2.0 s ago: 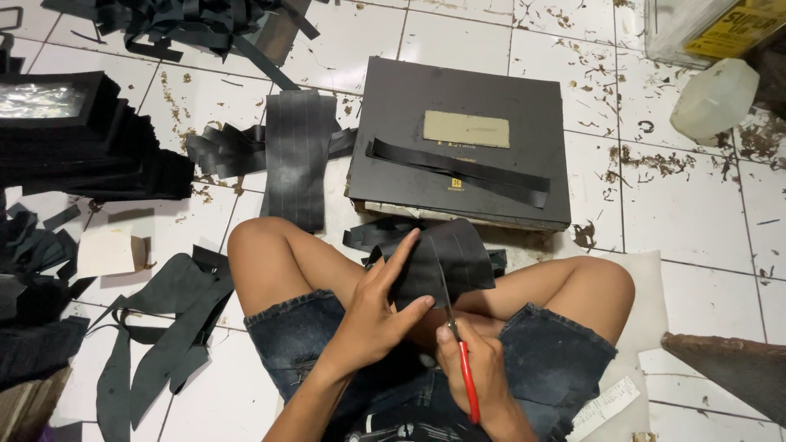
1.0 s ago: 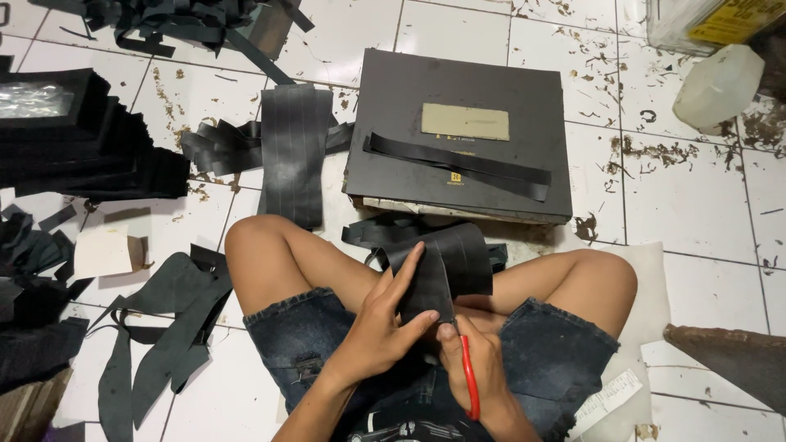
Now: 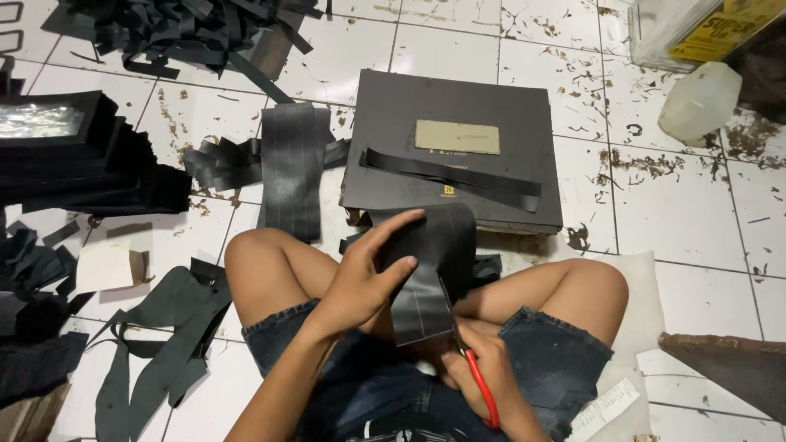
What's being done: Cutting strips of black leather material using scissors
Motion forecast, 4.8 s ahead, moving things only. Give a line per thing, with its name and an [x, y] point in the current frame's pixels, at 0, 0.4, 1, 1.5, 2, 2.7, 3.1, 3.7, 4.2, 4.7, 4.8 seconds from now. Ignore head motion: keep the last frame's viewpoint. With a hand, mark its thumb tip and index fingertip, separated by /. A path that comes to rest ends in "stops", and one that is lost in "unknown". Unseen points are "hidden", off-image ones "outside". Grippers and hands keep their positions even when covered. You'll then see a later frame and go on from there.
black leather piece with marked lines: [429, 264] [442, 271] [434, 273] [434, 276] [428, 270] [439, 277] [436, 278] [439, 282] [436, 282] [433, 270] [433, 267]
left hand: [409, 266]/[421, 216] [423, 291]/[419, 219] [421, 297]/[412, 231] [420, 296]/[410, 227] [401, 271]/[384, 207] [415, 284]/[409, 219] [414, 287]/[405, 217] [421, 296]/[412, 228] [420, 296]/[410, 227] [406, 271]/[400, 214] [399, 255]/[402, 211]
right hand: [453, 359]/[435, 332] [445, 343]/[445, 340] [450, 349]/[446, 342] [448, 343]/[442, 343] [448, 346]/[441, 347] [449, 336]/[450, 328] [448, 341]/[450, 338] [450, 336]/[447, 323] [448, 339]/[447, 332] [448, 338]/[445, 344] [446, 342]/[444, 347]

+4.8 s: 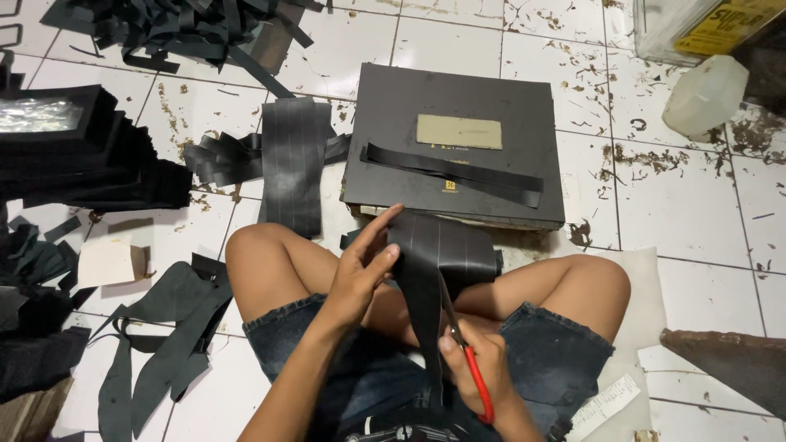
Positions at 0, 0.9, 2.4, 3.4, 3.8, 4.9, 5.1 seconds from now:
left hand: [398, 253]/[402, 209] [404, 271]/[397, 210] [409, 288]/[389, 224] [400, 260]/[406, 214] [410, 257]/[415, 203] [418, 274]/[402, 207] [417, 274]/[399, 206]
right hand: [446, 341]/[444, 346] [446, 340]/[436, 320] [447, 332]/[444, 329] [446, 337]/[441, 331] [452, 343]/[448, 339] [448, 332]/[443, 326] [448, 330]/[439, 329]

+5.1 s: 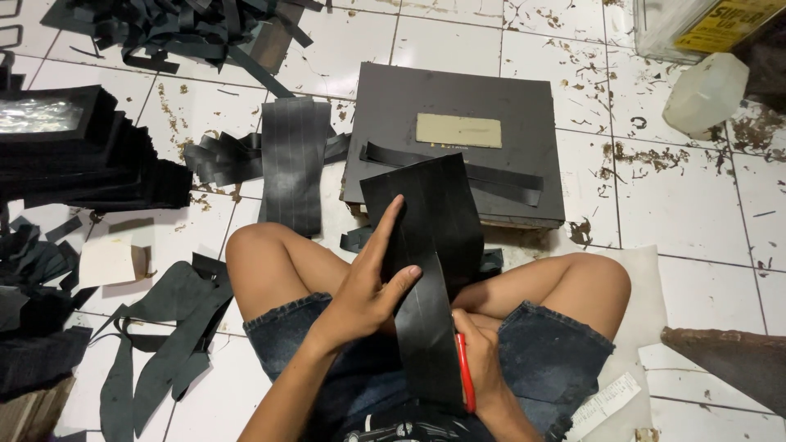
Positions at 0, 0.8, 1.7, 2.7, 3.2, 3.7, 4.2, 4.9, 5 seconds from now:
black leather piece with marked lines: [429, 270] [425, 268] [425, 271] [420, 270] [423, 280] [427, 282] [424, 285] [430, 285] [430, 286]
left hand: [416, 271]/[398, 205] [410, 270]/[401, 214] [409, 272]/[403, 221] [405, 274]/[395, 218] [413, 274]/[415, 231] [417, 278]/[418, 234] [414, 273]/[419, 235] [425, 291]/[429, 248] [425, 290]/[426, 248]
right hand: [448, 328]/[438, 327] [437, 329]/[444, 343] [433, 326]/[442, 337] [434, 324]/[438, 345] [433, 329]/[442, 340] [435, 322]/[445, 343] [432, 322]/[443, 344] [438, 317]/[435, 324] [436, 317]/[436, 328]

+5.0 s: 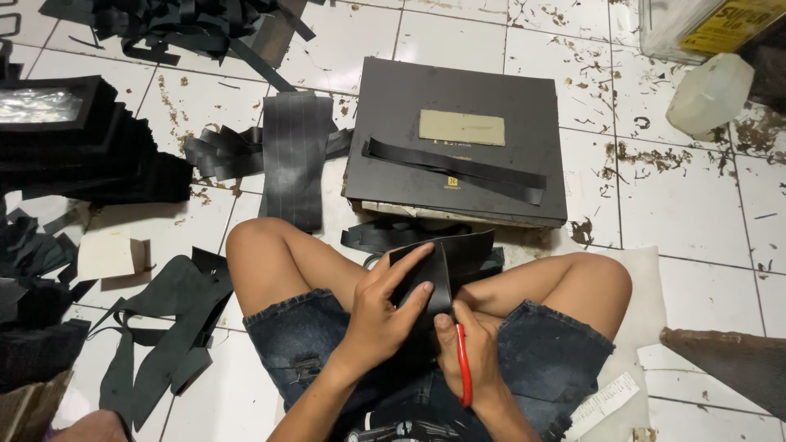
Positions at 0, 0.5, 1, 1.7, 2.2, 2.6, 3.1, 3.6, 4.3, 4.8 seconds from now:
scissors with red and yellow handles: [458, 324] [458, 321] [454, 322] [471, 292] [475, 296] [452, 334] [453, 327] [454, 327] [458, 331] [462, 328]
black leather piece with marked lines: [434, 285] [429, 288] [416, 272] [428, 289] [435, 275] [434, 242] [435, 247] [439, 250] [437, 245] [448, 263]
left hand: [428, 289]/[430, 247] [432, 298]/[438, 254] [415, 239]/[413, 195] [420, 273]/[429, 238] [419, 283]/[426, 248] [419, 272]/[418, 212] [420, 282]/[420, 216] [424, 285]/[425, 217] [422, 283]/[421, 213] [434, 302]/[435, 230]
right hand: [439, 316]/[438, 327] [441, 316]/[441, 328] [433, 329]/[443, 333] [456, 293]/[446, 290] [460, 295]/[453, 298] [435, 339]/[428, 330] [438, 331]/[433, 327] [437, 326]/[431, 330] [444, 327]/[440, 337] [445, 328]/[443, 334]

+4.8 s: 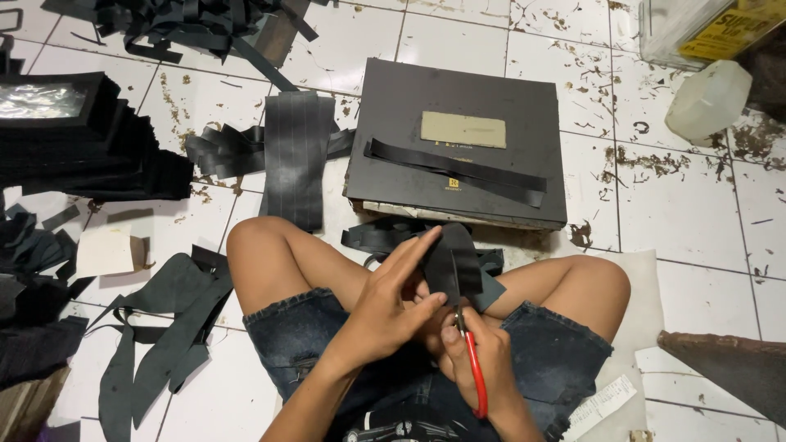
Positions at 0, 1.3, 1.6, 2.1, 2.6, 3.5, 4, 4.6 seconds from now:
left hand: [437, 303]/[439, 231] [425, 260]/[431, 212] [428, 271]/[435, 222] [428, 285]/[431, 230] [427, 284]/[431, 228] [431, 295]/[432, 236] [430, 293]/[432, 234] [423, 258]/[414, 197]
right hand: [447, 329]/[444, 335] [451, 339]/[446, 351] [450, 345]/[424, 327] [446, 336]/[442, 342] [443, 335]/[434, 335] [445, 341]/[445, 335] [441, 333]/[442, 332] [441, 333]/[447, 340]

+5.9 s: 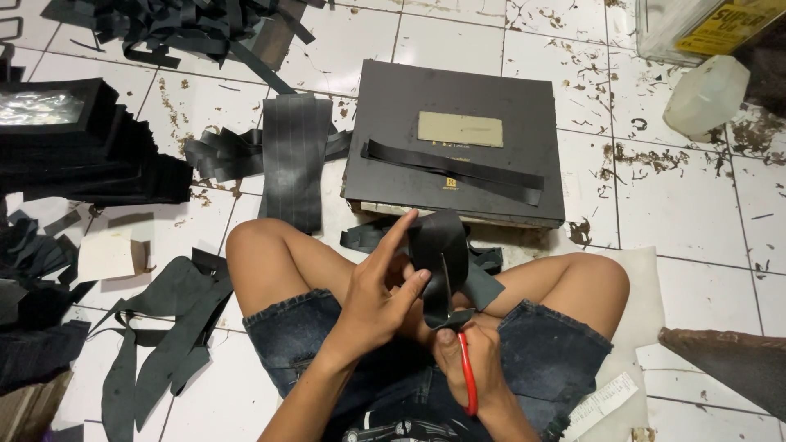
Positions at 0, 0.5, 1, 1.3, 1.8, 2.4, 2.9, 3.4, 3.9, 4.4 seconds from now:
black leather piece with marked lines: [438, 260] [434, 260] [430, 267] [436, 276] [439, 273] [437, 273] [429, 264] [437, 263] stops
left hand: [424, 278]/[413, 210] [423, 277]/[409, 206] [420, 267]/[407, 202] [426, 281]/[413, 216] [431, 291]/[417, 224] [432, 290]/[415, 222] [412, 258]/[386, 197] [421, 272]/[399, 207] [417, 273]/[394, 204] [419, 276]/[401, 213]
right hand: [443, 326]/[437, 340] [441, 325]/[432, 333] [432, 338]/[433, 320] [453, 333]/[439, 309] [451, 326]/[443, 309] [447, 325]/[450, 337] [440, 334]/[438, 337] [447, 332]/[442, 332] [443, 333]/[437, 332] [456, 331]/[437, 311]

